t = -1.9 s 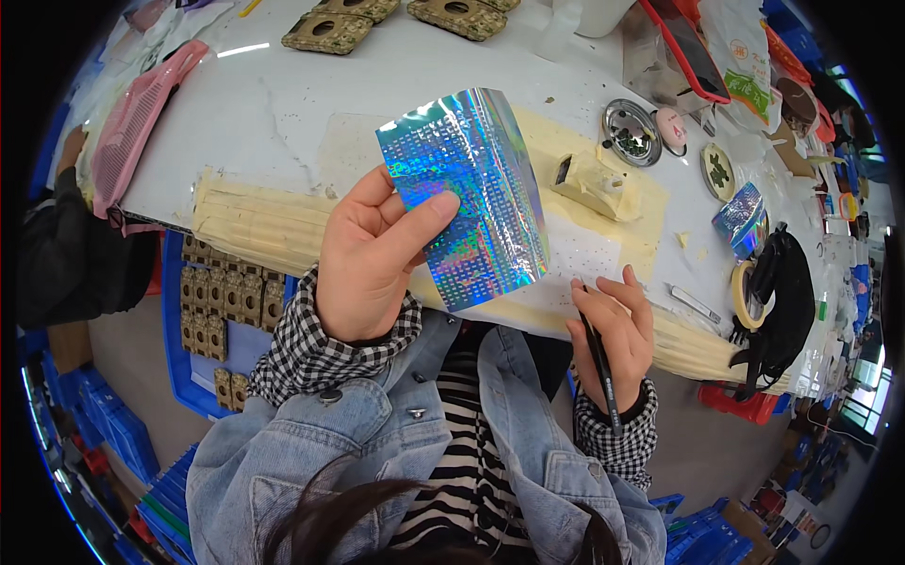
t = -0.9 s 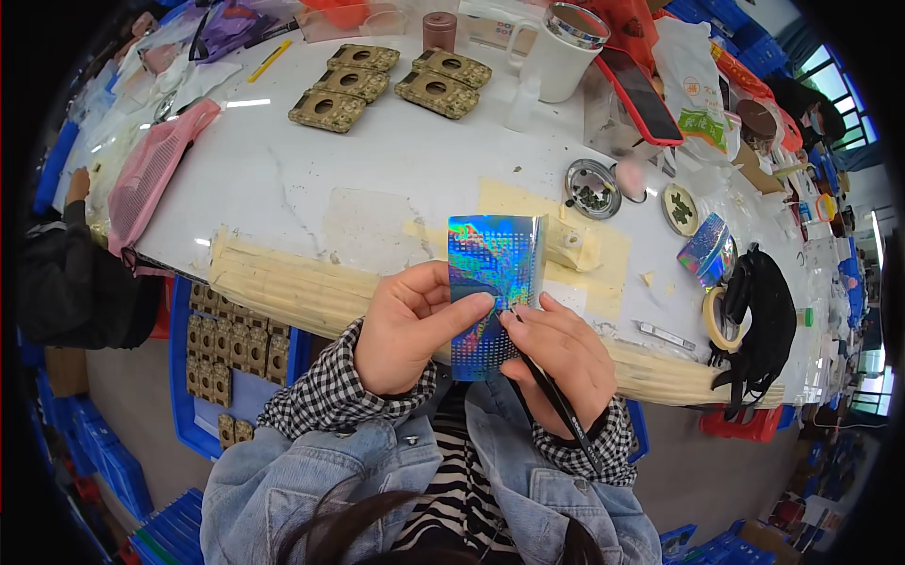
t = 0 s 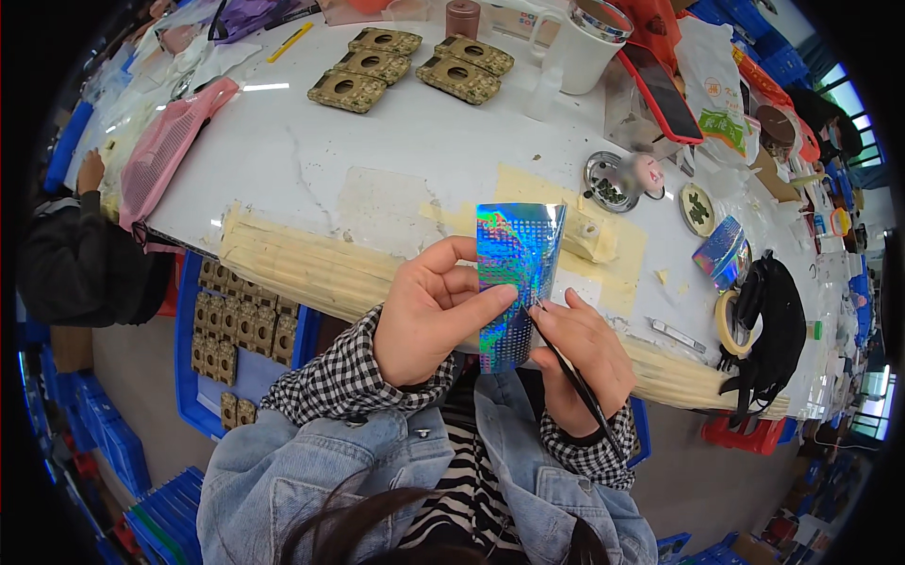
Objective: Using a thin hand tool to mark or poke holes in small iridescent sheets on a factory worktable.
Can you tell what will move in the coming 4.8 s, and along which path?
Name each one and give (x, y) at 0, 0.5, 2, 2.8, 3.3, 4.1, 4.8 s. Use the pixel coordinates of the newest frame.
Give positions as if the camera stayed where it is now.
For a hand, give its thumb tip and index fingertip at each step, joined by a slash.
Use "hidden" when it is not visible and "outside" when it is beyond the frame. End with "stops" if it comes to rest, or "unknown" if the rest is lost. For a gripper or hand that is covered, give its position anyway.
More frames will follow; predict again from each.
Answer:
iridescent blue holographic sheet: (515, 282) (510, 283) (507, 280) (494, 255) (487, 254) (513, 279) (512, 283)
black tweezers: (580, 384) (575, 383) (556, 395) (609, 369) (597, 361) (594, 384) (579, 376)
left hand: (505, 293)/(505, 254) (502, 293)/(501, 252) (503, 283)/(499, 245) (469, 256)/(463, 222) (460, 253)/(456, 221) (490, 283)/(485, 243) (503, 294)/(495, 251)
right hand: (525, 349)/(540, 314) (523, 345)/(538, 310) (509, 351)/(516, 318) (582, 335)/(593, 310) (579, 327)/(583, 307) (538, 357)/(559, 321) (524, 345)/(537, 307)

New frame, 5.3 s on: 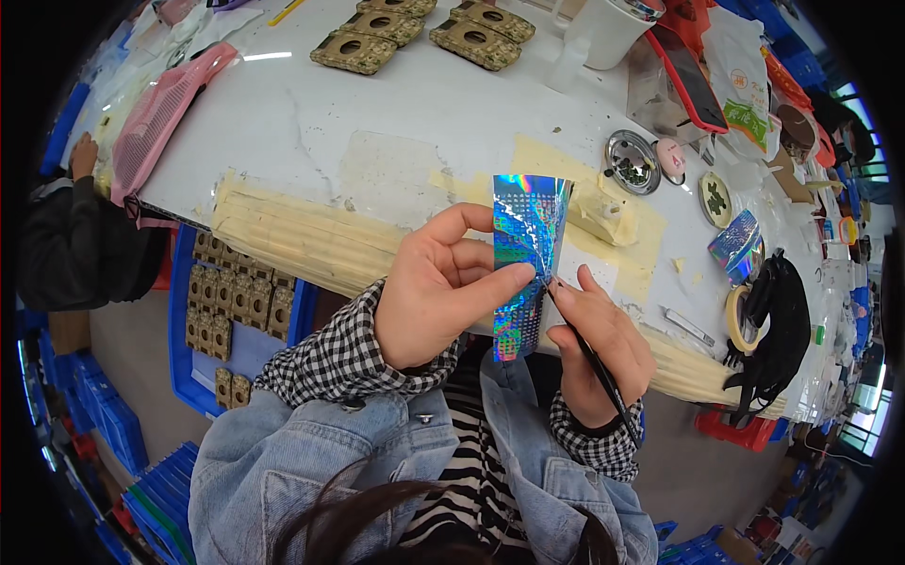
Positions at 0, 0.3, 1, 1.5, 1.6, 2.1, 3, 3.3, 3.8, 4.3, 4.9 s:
iridescent blue holographic sheet: (527, 263) (523, 264) (523, 265) (523, 268) (523, 269) (510, 239) (484, 221) (481, 220) (472, 188) (491, 138) (525, 115)
black tweezers: (591, 376) (587, 381) (577, 386) (586, 380) (590, 379) (630, 365) (584, 372) (582, 376) (659, 355) (770, 227) (736, 129)
left hand: (518, 275)/(512, 227) (517, 273)/(508, 224) (519, 271)/(506, 224) (520, 275)/(514, 226) (520, 275)/(514, 226) (480, 242)/(474, 198) (452, 218)/(444, 179) (448, 218)/(443, 176) (426, 175)/(433, 143) (445, 120)/(459, 101) (476, 98)/(478, 75)

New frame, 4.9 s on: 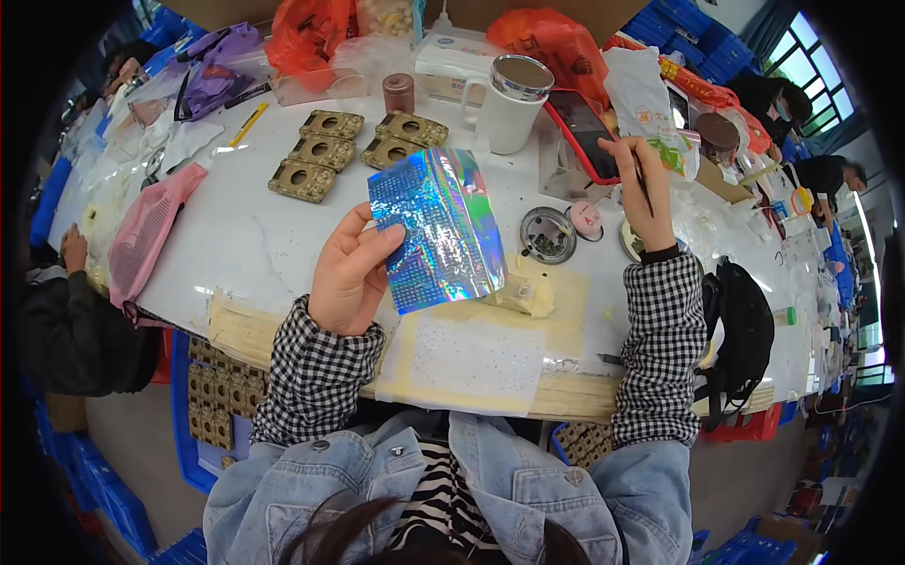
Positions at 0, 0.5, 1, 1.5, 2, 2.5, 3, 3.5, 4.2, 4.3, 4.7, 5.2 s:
iridescent blue holographic sheet: (436, 230) (432, 238) (429, 242) stops
black tweezers: (638, 172) (638, 169) (639, 170) (652, 158) (628, 157) (639, 161) (631, 162) (640, 158) (640, 156) (641, 157) (630, 156) (642, 159)
right hand: (618, 148)/(613, 148) (622, 146)/(617, 149) (621, 146)/(618, 148) (634, 129)/(627, 135) (607, 132)/(602, 138) (618, 130)/(612, 140) (614, 131)/(609, 141) (625, 128)/(615, 129) (623, 130)/(611, 132) (624, 130)/(612, 132) (615, 133)/(607, 131) (629, 129)/(612, 138)

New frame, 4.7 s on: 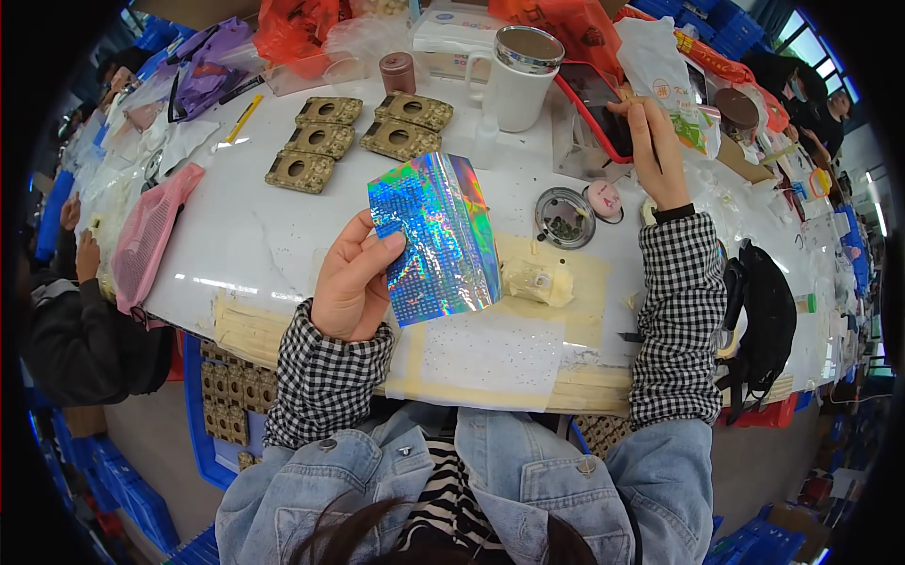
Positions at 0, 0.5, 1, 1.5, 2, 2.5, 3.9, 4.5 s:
black tweezers: (651, 133) (662, 136) (666, 143) (671, 136) (661, 141) (661, 139) (656, 138) (667, 141)
right hand: (633, 107)/(624, 106) (648, 103)/(630, 114) (647, 104)/(629, 117) (661, 102)/(639, 108) (646, 104)/(626, 111) (643, 104)/(628, 115) (637, 106)/(628, 110) (647, 105)/(634, 109)

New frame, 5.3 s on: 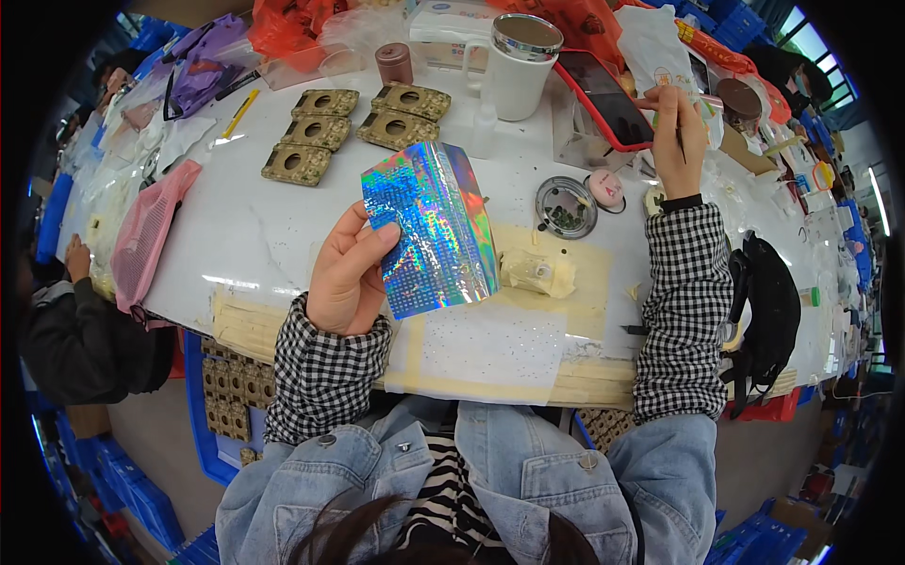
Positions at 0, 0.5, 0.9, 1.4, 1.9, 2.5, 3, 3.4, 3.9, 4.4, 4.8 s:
right hand: (666, 90)/(648, 98) (648, 92)/(634, 89) (643, 93)/(627, 92) (651, 91)/(633, 93) (655, 92)/(632, 98) (671, 92)/(647, 95) (666, 91)/(640, 94) (655, 92)/(630, 97) stops

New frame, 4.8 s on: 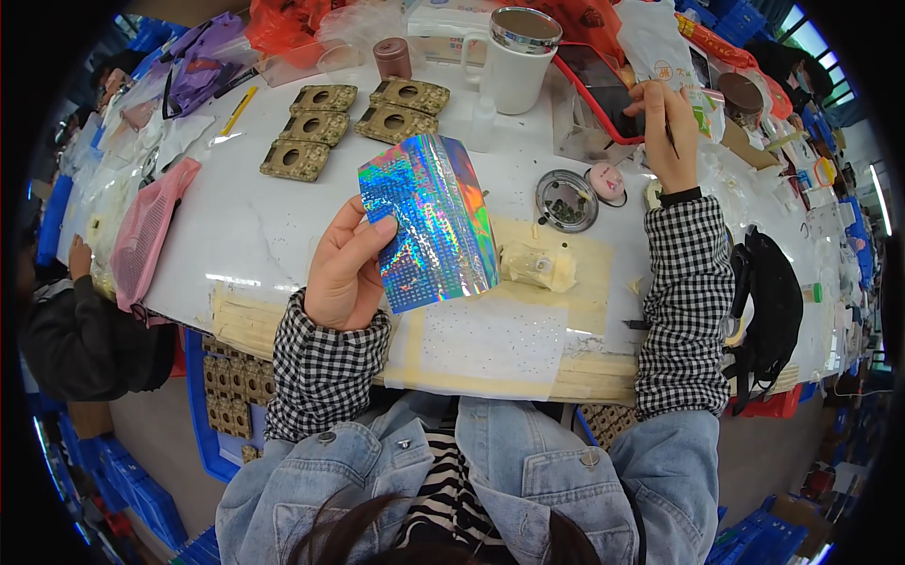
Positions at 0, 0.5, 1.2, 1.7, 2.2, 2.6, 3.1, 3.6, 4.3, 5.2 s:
iridescent blue holographic sheet: (428, 222) (430, 221) (428, 222) (429, 222) (430, 222) (434, 221) (437, 279) (434, 319) (433, 309) (432, 309)
black tweezers: (667, 124) (667, 113) (667, 104) (659, 106) (677, 106) (766, 117) (699, 390) (518, 412) (508, 403) (498, 412)
left hand: (385, 218)/(393, 189) (386, 218)/(396, 187) (386, 217)/(394, 188) (386, 218)/(394, 189) (384, 217)/(394, 189) (400, 216)/(407, 188) (415, 288)/(405, 247) (419, 322)/(410, 305) (413, 308)/(413, 299) (411, 299)/(412, 288)
right hand: (651, 86)/(634, 89) (650, 85)/(640, 83) (654, 78)/(641, 79) (645, 81)/(631, 83) (668, 78)/(651, 79) (781, 71)/(729, 54) (662, 560)/(652, 412) (468, 401)/(475, 358) (460, 375)/(462, 343) (453, 378)/(452, 345)

